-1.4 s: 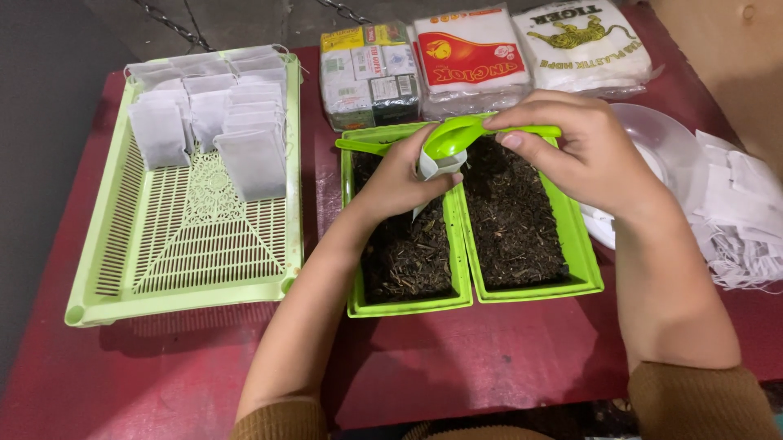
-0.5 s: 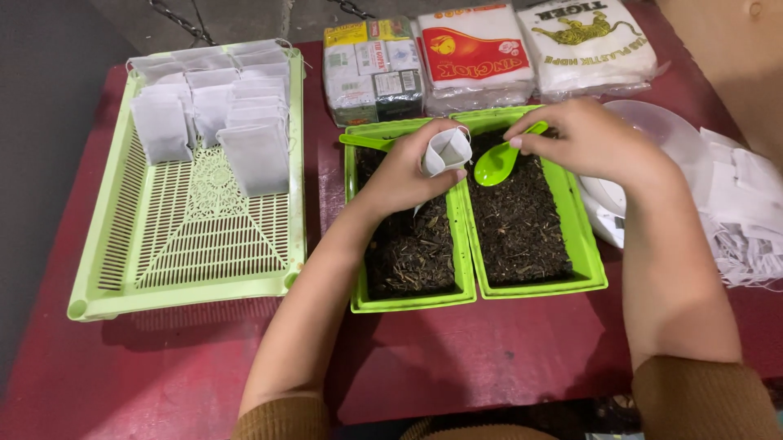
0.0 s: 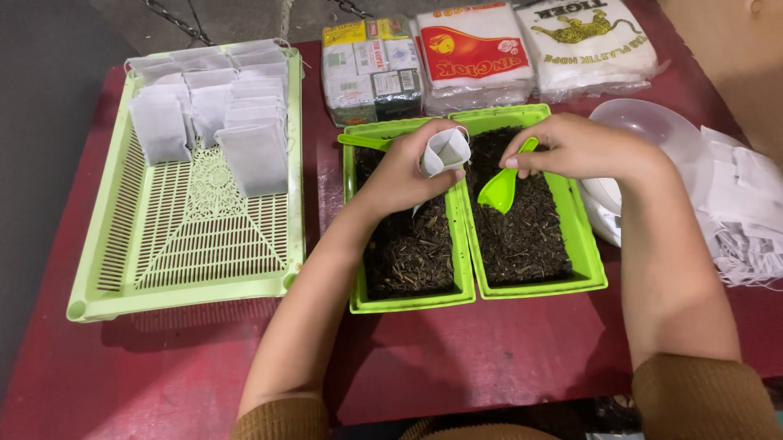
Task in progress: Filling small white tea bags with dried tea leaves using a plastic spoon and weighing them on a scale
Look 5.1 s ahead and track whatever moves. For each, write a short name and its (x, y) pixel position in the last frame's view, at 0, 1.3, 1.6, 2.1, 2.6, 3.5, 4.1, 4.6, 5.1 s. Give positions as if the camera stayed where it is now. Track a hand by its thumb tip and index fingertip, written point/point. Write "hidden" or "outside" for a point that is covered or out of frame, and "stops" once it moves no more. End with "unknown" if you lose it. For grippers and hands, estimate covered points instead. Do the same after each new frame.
green plastic spoon: (505, 181) (509, 99) (494, 108) (526, 148) (519, 197) (508, 196) (520, 167) (512, 96) (516, 100)
white drawstring tea bag: (443, 156) (444, 159) (443, 161) (420, 150) (418, 141) (428, 144) (432, 143) (438, 150) (437, 151)
left hand: (462, 175)/(465, 137) (461, 173)/(456, 152) (461, 170)/(460, 126) (423, 137)/(429, 99) (440, 138)/(439, 100) (450, 150)/(449, 115) (452, 154)/(452, 119) (458, 164)/(459, 128) (459, 163)/(457, 121)
right hand: (512, 163)/(501, 169) (543, 81)/(531, 82) (528, 110)/(513, 94) (545, 129)/(535, 127) (518, 179)/(514, 184) (512, 176)/(504, 183) (533, 136)/(523, 148) (551, 75)/(539, 74) (549, 102)/(540, 90)

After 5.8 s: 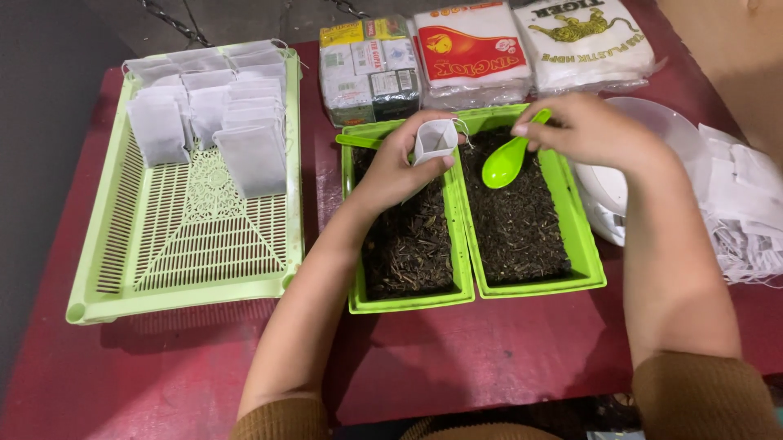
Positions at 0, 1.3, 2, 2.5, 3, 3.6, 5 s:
green plastic spoon: (513, 153) (529, 115) (527, 115) (512, 119) (524, 135) (536, 122) (489, 103)
right hand: (517, 132)/(517, 134) (538, 113)/(532, 106) (539, 111)/(532, 107) (524, 121)/(516, 117) (533, 118)/(532, 125) (566, 80)/(548, 99) (526, 87)/(511, 90)

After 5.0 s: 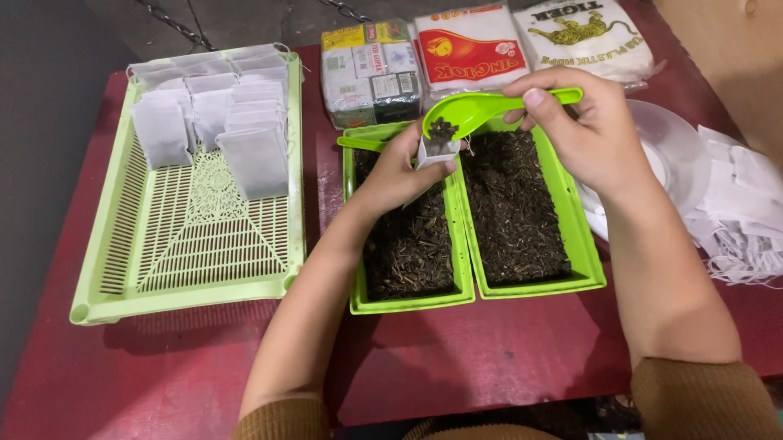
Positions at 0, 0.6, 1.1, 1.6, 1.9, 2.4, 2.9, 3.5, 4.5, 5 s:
green plastic spoon: (489, 105) (489, 104) (530, 101) (525, 123) (515, 129) (514, 149) (534, 119) (477, 105) (511, 138) (530, 128)
left hand: (455, 164)/(453, 124) (455, 164)/(453, 123) (449, 157)/(451, 121) (434, 139)/(441, 114) (437, 139)/(444, 115) (437, 139)/(445, 117) (443, 146)/(448, 120) (451, 159)/(450, 124) (426, 123)/(439, 132) (436, 140)/(459, 122)
right hand: (526, 90)/(511, 92) (524, 99)/(510, 95) (558, 80)/(548, 81) (540, 97)/(537, 107) (524, 112)/(523, 114) (523, 125)/(515, 134) (566, 77)/(548, 96) (512, 101)/(496, 95) (523, 122)/(547, 94) (462, 182)/(460, 176)

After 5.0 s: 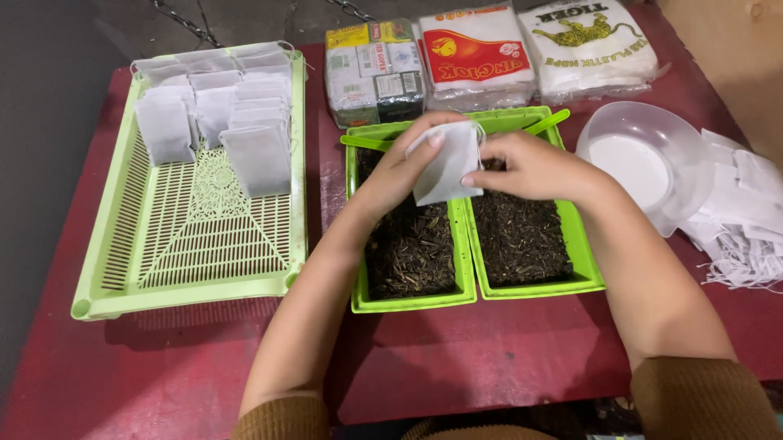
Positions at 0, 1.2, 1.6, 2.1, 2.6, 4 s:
white drawstring tea bag: (447, 163) (458, 137) (460, 138) (453, 127) (445, 118) (456, 137)
left hand: (439, 139)/(463, 122) (451, 174)/(452, 142) (451, 175)/(451, 145) (449, 160)/(445, 124) (443, 148)/(438, 118) (456, 168)/(449, 141)
right hand: (465, 182)/(463, 176) (460, 173)/(448, 148) (463, 174)/(450, 147) (458, 171)/(445, 154) (462, 170)/(452, 147) (462, 170)/(451, 151)

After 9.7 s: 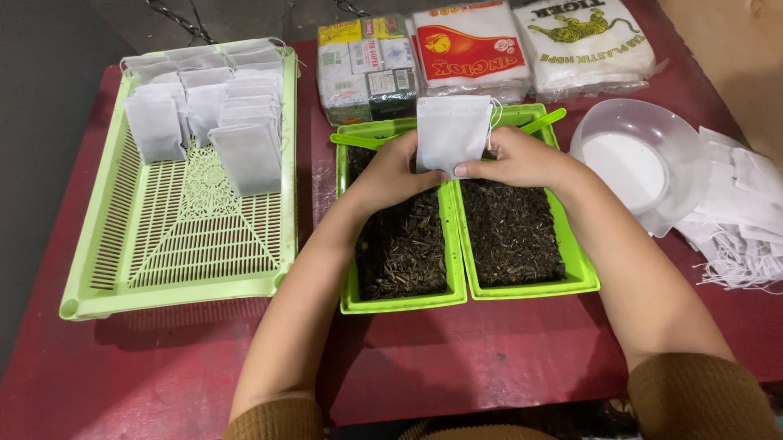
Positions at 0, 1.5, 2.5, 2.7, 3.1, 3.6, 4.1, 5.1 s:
white drawstring tea bag: (453, 136) (460, 128) (465, 127) (466, 125) (468, 129) (465, 130) (472, 128) (475, 134)
left hand: (444, 175)/(447, 140) (451, 163)/(448, 139) (451, 160)/(447, 145) (451, 157)/(444, 147) (450, 158)/(444, 148) (453, 166)/(450, 153) (449, 166)/(447, 155) (456, 168)/(455, 157)
right hand: (458, 171)/(446, 151) (462, 168)/(450, 139) (466, 166)/(453, 138) (467, 165)/(455, 136) (471, 159)/(462, 133) (467, 172)/(456, 147) (477, 168)/(462, 144) (480, 170)/(471, 155)

